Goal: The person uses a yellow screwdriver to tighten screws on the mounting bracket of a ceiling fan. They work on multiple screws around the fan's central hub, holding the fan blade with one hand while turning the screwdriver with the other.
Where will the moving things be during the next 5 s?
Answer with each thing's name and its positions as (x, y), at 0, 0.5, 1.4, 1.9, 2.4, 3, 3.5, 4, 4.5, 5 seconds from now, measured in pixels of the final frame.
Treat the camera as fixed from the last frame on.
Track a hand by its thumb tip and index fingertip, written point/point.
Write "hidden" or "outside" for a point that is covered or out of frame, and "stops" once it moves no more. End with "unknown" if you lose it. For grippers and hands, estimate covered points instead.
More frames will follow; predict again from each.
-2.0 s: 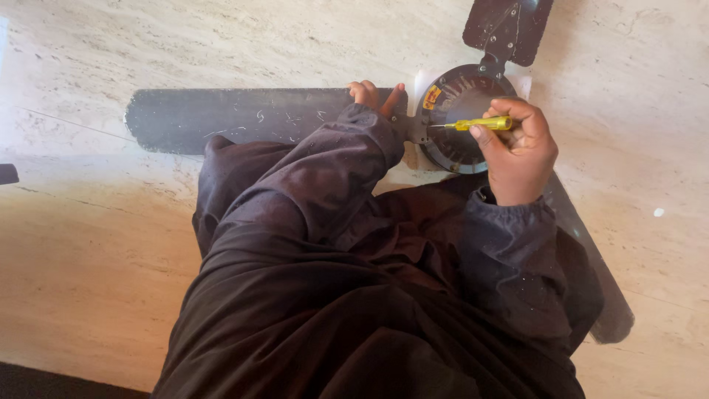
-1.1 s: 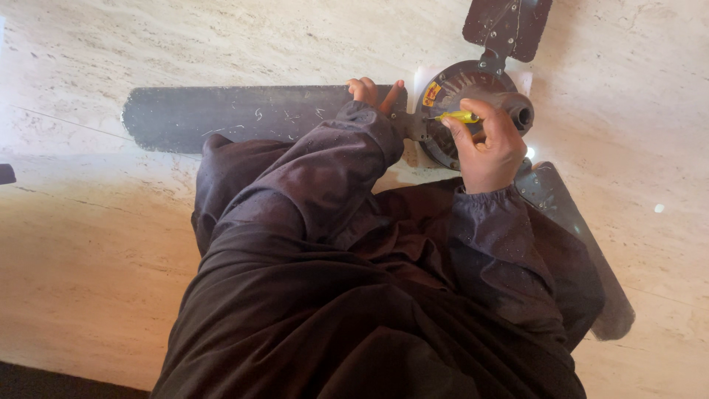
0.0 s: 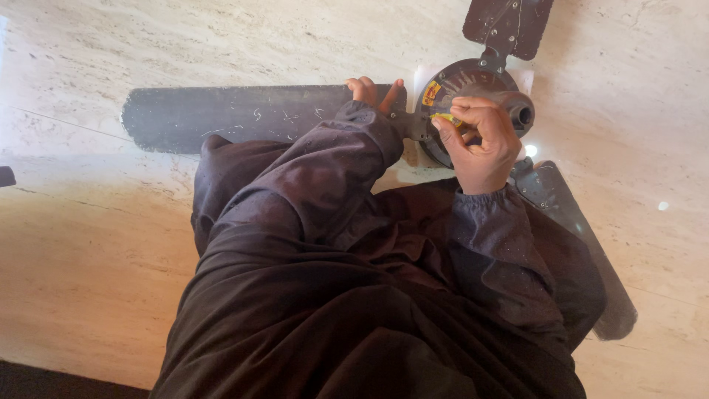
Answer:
left hand: (387, 143)/(402, 125) (389, 140)/(400, 121) (390, 132)/(397, 122) (391, 135)/(397, 121) (397, 131)/(403, 108) (394, 131)/(402, 120) (395, 132)/(399, 108) (392, 133)/(400, 125) (398, 129)/(390, 87) (389, 132)/(396, 115)
right hand: (436, 117)/(456, 110) (452, 124)/(455, 100) (464, 116)/(465, 95) (451, 112)/(464, 102) (451, 122)/(467, 110) (466, 114)/(466, 91) (450, 117)/(466, 108) (455, 120)/(472, 115) (463, 121)/(459, 99) (453, 111)/(480, 107)

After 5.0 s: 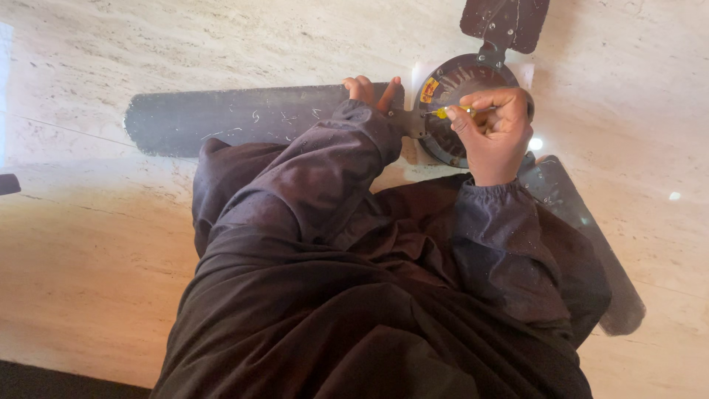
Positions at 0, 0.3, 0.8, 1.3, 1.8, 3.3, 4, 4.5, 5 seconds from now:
left hand: (389, 130)/(396, 113) (392, 130)/(398, 106) (392, 129)/(397, 115) (396, 130)/(397, 97) (392, 129)/(399, 107) (396, 125)/(397, 96) (390, 129)/(392, 92) (387, 169)/(395, 72) (391, 170)/(404, 74)
right hand: (451, 107)/(479, 103) (467, 115)/(467, 92) (458, 108)/(469, 98) (460, 117)/(470, 106) (443, 121)/(453, 105) (447, 118)/(455, 91) (454, 117)/(463, 87) (455, 117)/(464, 88) (446, 120)/(455, 100)

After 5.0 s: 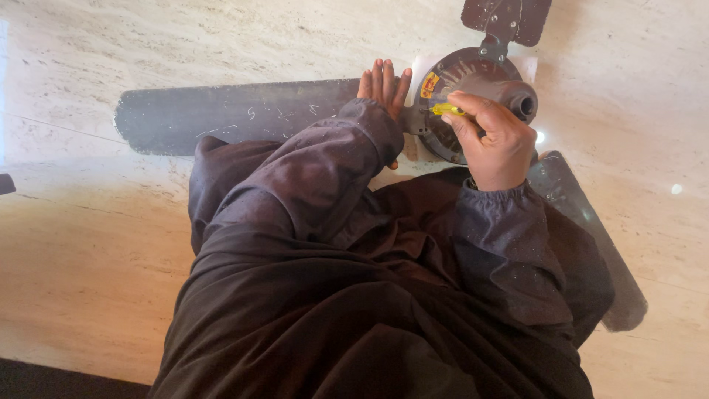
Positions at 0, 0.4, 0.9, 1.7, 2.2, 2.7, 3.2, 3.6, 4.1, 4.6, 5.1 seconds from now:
yellow screwdriver: (444, 109) (442, 109) (443, 106) (418, 108) (409, 103) (407, 100) (404, 93) (401, 96) (404, 91) stops
left hand: (391, 166)/(404, 68) (389, 165)/(402, 69) (388, 164)/(401, 69) (381, 160)/(390, 67) (371, 156)/(380, 61) (366, 151)/(376, 56) (368, 150)/(374, 53) stops
right hand: (447, 115)/(456, 95) (447, 115)/(458, 96) (448, 100)/(468, 98) (412, 113)/(421, 98) (394, 103)/(416, 99) (393, 95)/(418, 100) (400, 102)/(396, 80) (392, 101)/(395, 88) (390, 94)/(403, 82) (383, 94)/(405, 86) (387, 88)/(411, 83)

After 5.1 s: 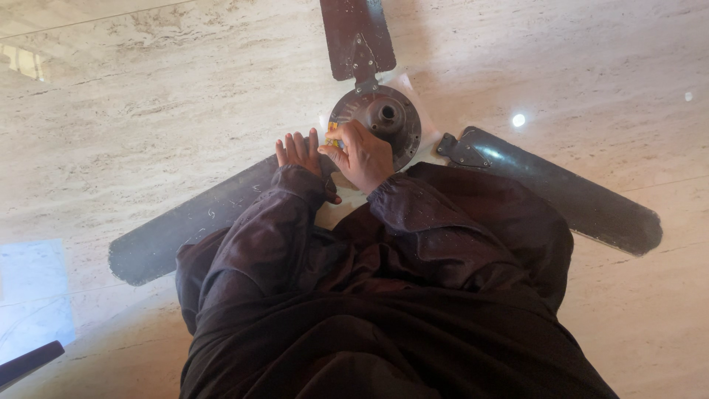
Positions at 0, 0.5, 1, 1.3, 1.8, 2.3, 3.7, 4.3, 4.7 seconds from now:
yellow screwdriver: (333, 143) (333, 144) (336, 145) (340, 140) (459, 102) (544, 160) (482, 142) (446, 144) (463, 152)
left hand: (340, 205)/(308, 129) (340, 205)/(308, 129) (340, 204)/(307, 129) (340, 203)/(308, 128) (354, 173)/(331, 131) (342, 135)/(341, 123) (323, 142)/(299, 119) (370, 204)/(326, 156) (381, 209)/(339, 170)
right hand: (318, 149)/(335, 136) (317, 146)/(336, 137) (318, 146)/(338, 138) (328, 146)/(342, 136) (494, 80)/(502, 90) (612, 147)/(598, 147) (457, 144)/(468, 127) (428, 153)/(439, 122) (447, 162)/(454, 135)

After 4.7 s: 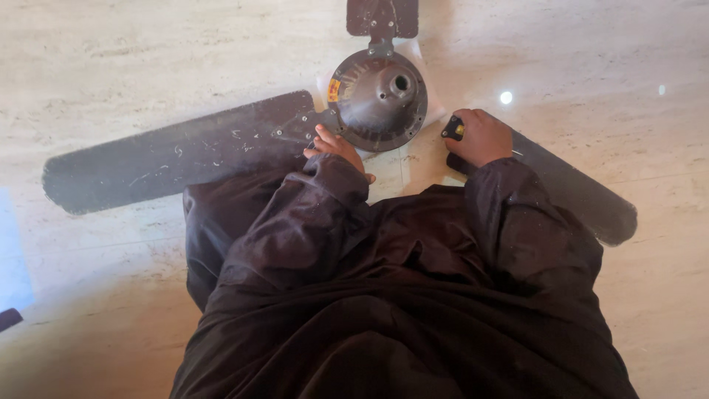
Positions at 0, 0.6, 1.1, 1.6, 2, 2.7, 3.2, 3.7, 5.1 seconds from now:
yellow screwdriver: (460, 130) (463, 138) (460, 140) (458, 141) (464, 142) (401, 139) (389, 134) (397, 160) (393, 146)
dark brown fan blade: (552, 177) (543, 163) (544, 165) (543, 166) (540, 166) (508, 170) (503, 167) (502, 169) (502, 175)
left hand: (370, 182)/(329, 137) (371, 153)/(354, 136) (379, 158)/(363, 143) (379, 160)/(363, 142) (371, 155)/(357, 133) (359, 183)/(315, 136) (349, 175)/(308, 129) (364, 168)/(349, 143) (382, 210)/(373, 146)
right hand: (443, 139)/(453, 111) (443, 142)/(450, 109) (441, 144)/(447, 111) (445, 143)/(445, 117) (445, 143)/(450, 109) (387, 135)/(403, 132) (373, 129)/(395, 129) (386, 158)/(392, 143) (380, 144)/(393, 141)

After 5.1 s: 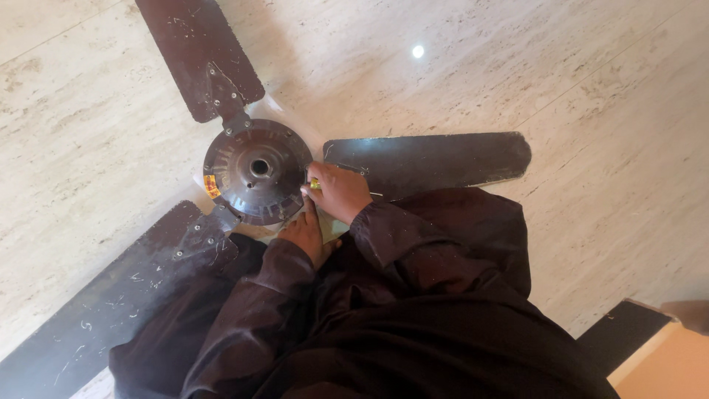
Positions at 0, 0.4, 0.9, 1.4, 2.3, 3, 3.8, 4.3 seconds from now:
yellow screwdriver: (317, 184) (317, 186) (315, 188) (322, 180) (341, 165) (366, 143) (352, 160) (358, 159)
dark brown fan blade: (427, 162) (427, 161) (428, 162) (429, 161) (441, 161) stops
left hand: (341, 244)/(301, 191) (341, 247)/(309, 195) (342, 247)/(317, 201) (344, 247)/(321, 198) (361, 245)/(336, 186) (365, 241)/(335, 185) (367, 241)/(339, 184) (370, 242)/(342, 184)
right hand: (304, 187)/(315, 179) (311, 190)/(311, 182) (312, 191)/(311, 183) (306, 190)/(322, 180) (330, 167)/(330, 164) (353, 145)/(353, 135) (330, 167)/(341, 164) (341, 167)/(344, 154)

